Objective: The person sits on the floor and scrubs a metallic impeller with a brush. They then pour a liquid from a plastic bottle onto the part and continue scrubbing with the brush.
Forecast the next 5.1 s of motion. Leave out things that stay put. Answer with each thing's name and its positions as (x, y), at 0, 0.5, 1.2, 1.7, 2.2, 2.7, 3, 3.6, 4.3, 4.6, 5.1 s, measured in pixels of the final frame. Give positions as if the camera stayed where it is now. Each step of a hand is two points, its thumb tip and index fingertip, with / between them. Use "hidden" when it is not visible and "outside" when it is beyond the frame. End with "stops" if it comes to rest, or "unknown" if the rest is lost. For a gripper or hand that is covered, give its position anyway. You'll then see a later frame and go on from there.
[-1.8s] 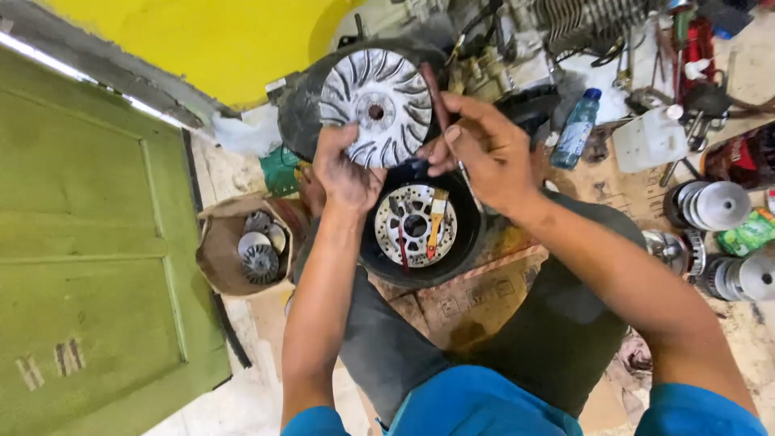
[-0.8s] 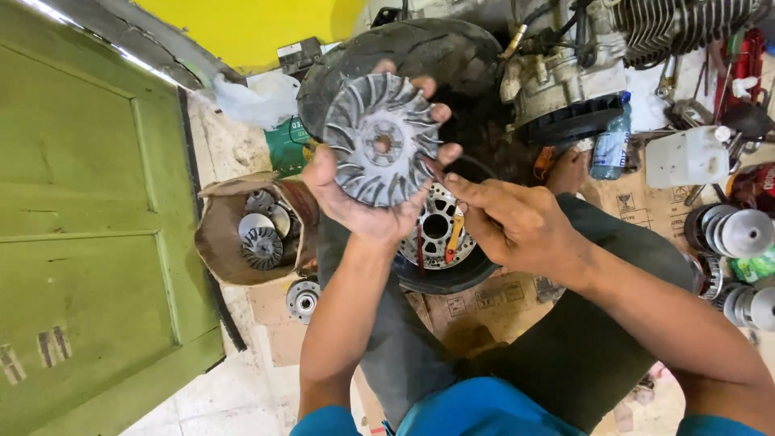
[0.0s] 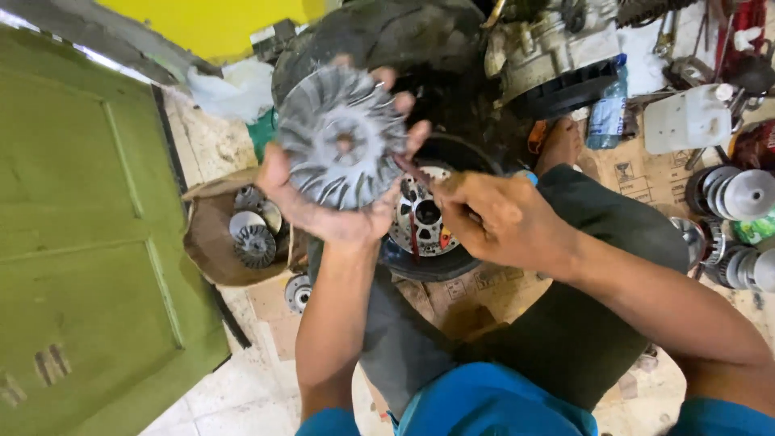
silver finned metal impeller: (343, 140) (358, 150) (340, 145) (347, 144) (324, 150) (330, 160) (349, 161) (317, 118) (316, 128) stops
dark red scrubbing brush: (426, 182) (420, 180) (453, 211) (441, 192) (420, 191) (416, 195) (418, 180) (375, 155) (370, 168) (374, 167) (382, 196)
left hand: (273, 151)/(344, 65) (289, 163)/(371, 70) (259, 165)/(358, 67) (250, 149)/(328, 55) (258, 178)/(313, 70) (273, 189)/(320, 82) (300, 176)/(345, 82) (278, 133)/(296, 49) (262, 135)/(304, 57) (269, 140)/(315, 58) (263, 148)/(319, 56)
right hand: (445, 202)/(442, 200) (436, 198)/(439, 203) (480, 221)/(470, 214) (464, 214)/(469, 207) (441, 212)/(435, 200) (435, 216)/(434, 207) (440, 207)/(435, 199) (398, 190)/(379, 157) (396, 210)/(378, 179) (396, 207)/(382, 180) (402, 234)/(388, 208)

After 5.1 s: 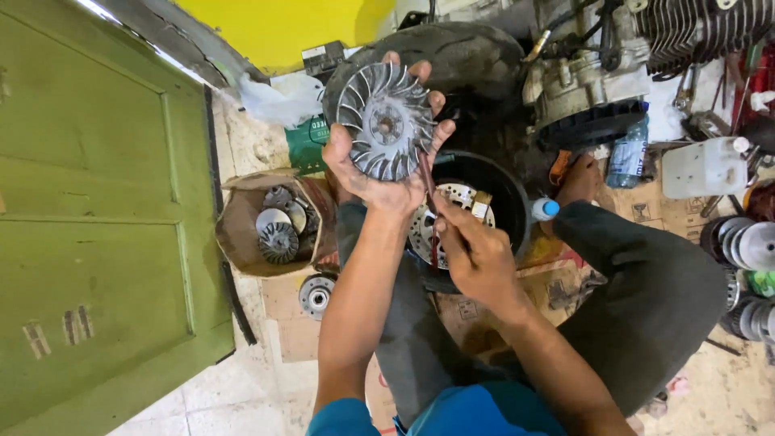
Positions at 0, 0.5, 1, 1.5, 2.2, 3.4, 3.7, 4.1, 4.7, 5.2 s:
silver finned metal impeller: (385, 122) (387, 129) (396, 131) (391, 134) (380, 136) (394, 143) (394, 145) (392, 142) (397, 132) (389, 137)
dark red scrubbing brush: (430, 188) (429, 176) (427, 176) (429, 192) (426, 201) (423, 176) (428, 179) (430, 194) (455, 203) (441, 204)
left hand: (339, 129)/(394, 58) (351, 142)/(392, 60) (374, 155)/(396, 63) (367, 156)/(388, 61) (352, 160)/(377, 65) (377, 172)/(385, 70) (377, 174)/(383, 75) (372, 175)/(383, 69) (333, 141)/(412, 61) (371, 163)/(383, 68)
right hand: (444, 226)/(436, 199) (444, 217)/(437, 185) (448, 219)/(439, 190) (443, 228)/(437, 198) (439, 239)/(434, 213) (442, 220)/(438, 191) (440, 225)/(439, 199) (442, 233)/(438, 207) (473, 241)/(468, 213) (456, 243)/(453, 217)

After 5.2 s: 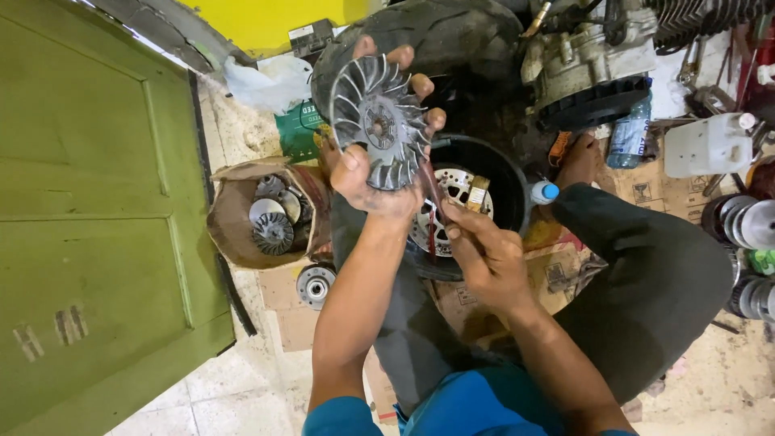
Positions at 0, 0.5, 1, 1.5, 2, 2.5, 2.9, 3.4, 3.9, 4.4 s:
silver finned metal impeller: (378, 125) (385, 128) (382, 125) (383, 124) (390, 131) (383, 130) (405, 131) (375, 130) (404, 134) (397, 136)
dark red scrubbing brush: (436, 194) (426, 165) (434, 190) (435, 189) (434, 184) (435, 199) (447, 193) (449, 210) (458, 193) (446, 198)
left hand: (359, 154)/(370, 48) (373, 157)/(369, 55) (369, 157)/(370, 50) (351, 159)/(381, 42) (369, 169)/(386, 48) (355, 167)/(378, 50) (383, 166)/(402, 49) (347, 163)/(356, 51) (367, 156)/(405, 53) (361, 159)/(396, 56)
right hand: (453, 234)/(449, 207) (444, 209)/(437, 181) (450, 231)/(445, 203) (448, 229)/(445, 202) (450, 215)/(443, 187) (451, 230)/(439, 202) (459, 227)/(455, 196) (467, 246)/(460, 219) (465, 229)/(474, 212) (455, 239)/(454, 210)

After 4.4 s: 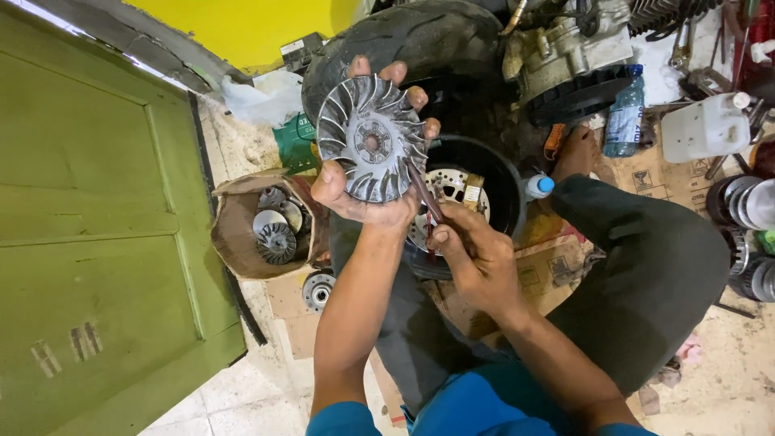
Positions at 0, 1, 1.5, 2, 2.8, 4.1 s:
silver finned metal impeller: (371, 140) (385, 144) (379, 127) (361, 136) (386, 128) (411, 127)
dark red scrubbing brush: (427, 197) (429, 204) (493, 189) hidden hidden hidden
yellow-handled paintbrush: (471, 199) (471, 199) (471, 199) (469, 200) (453, 205) (453, 205)
left hand: (335, 165)/(365, 65) (359, 171)/(388, 65) (345, 140)/(389, 79) (322, 189)/(331, 134) (350, 149)/(395, 82) (385, 142)/(418, 76)
right hand: (438, 237)/(437, 208) (438, 233)/(433, 227) (494, 193)/(496, 192) (482, 188)/(483, 192) (477, 204)/(471, 203) (480, 192)/(472, 195)

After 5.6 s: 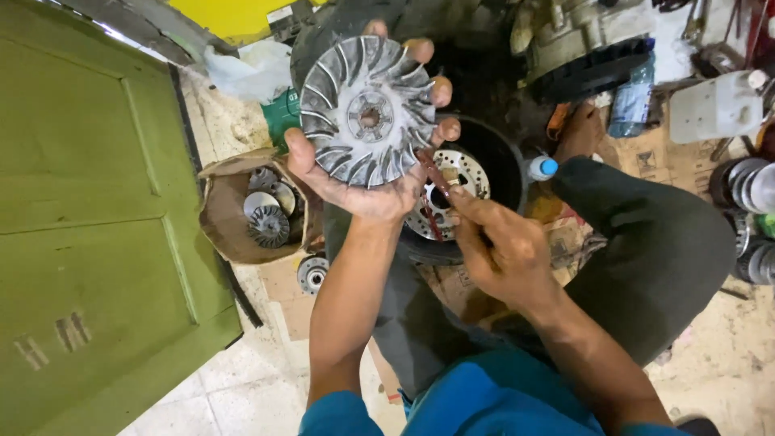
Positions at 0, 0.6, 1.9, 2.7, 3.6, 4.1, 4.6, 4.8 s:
silver finned metal impeller: (368, 114) (345, 130) (376, 120) (361, 117) (364, 112) (369, 120) (371, 123) (389, 126)
dark red scrubbing brush: (442, 185) (423, 210) (423, 166) (419, 170) (421, 172) (425, 187) (420, 168) (432, 155)
left hand: (294, 135)/(379, 33) (276, 167)/(348, 35) (310, 152)/(368, 35) (299, 157)/(349, 39) (298, 149)/(358, 38) (304, 156)/(365, 42) (308, 154)/(369, 47) (327, 162)/(394, 55)
right hand: (462, 221)/(455, 201) (439, 240)/(431, 222) (436, 207)/(432, 187) (434, 203)/(430, 182) (439, 203)/(431, 203) (436, 227)/(439, 205) (437, 205)/(436, 200) (447, 191)/(448, 180)

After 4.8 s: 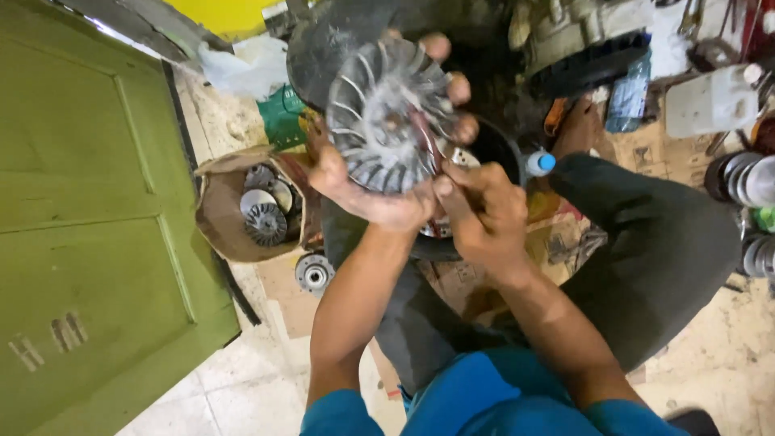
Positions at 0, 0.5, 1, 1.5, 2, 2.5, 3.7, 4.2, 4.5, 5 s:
silver finned metal impeller: (390, 119) (360, 107) (375, 112) (363, 109) (377, 114) (347, 102) (375, 130) (368, 129) (368, 132) (395, 141)
dark red scrubbing brush: (432, 149) (423, 172) (424, 154) (424, 177) (424, 153) (455, 208) (431, 177) (430, 183) (430, 181) (437, 161)
left hand: (327, 156)/(395, 46) (301, 146)/(353, 27) (317, 144)/(375, 36) (306, 144)/(355, 30) (319, 145)/(372, 35) (270, 131)/(350, 22) (346, 168)/(370, 45) (316, 172)/(351, 38) (316, 176)/(352, 43) (368, 199)/(378, 68)
right hand: (448, 186)/(449, 175) (432, 208)/(437, 197) (435, 205)/(435, 180) (439, 222)/(440, 202) (438, 204)/(435, 198) (475, 251)/(478, 234) (443, 219)/(449, 210) (441, 221)/(444, 214) (443, 218)/(448, 210) (451, 203)/(454, 197)

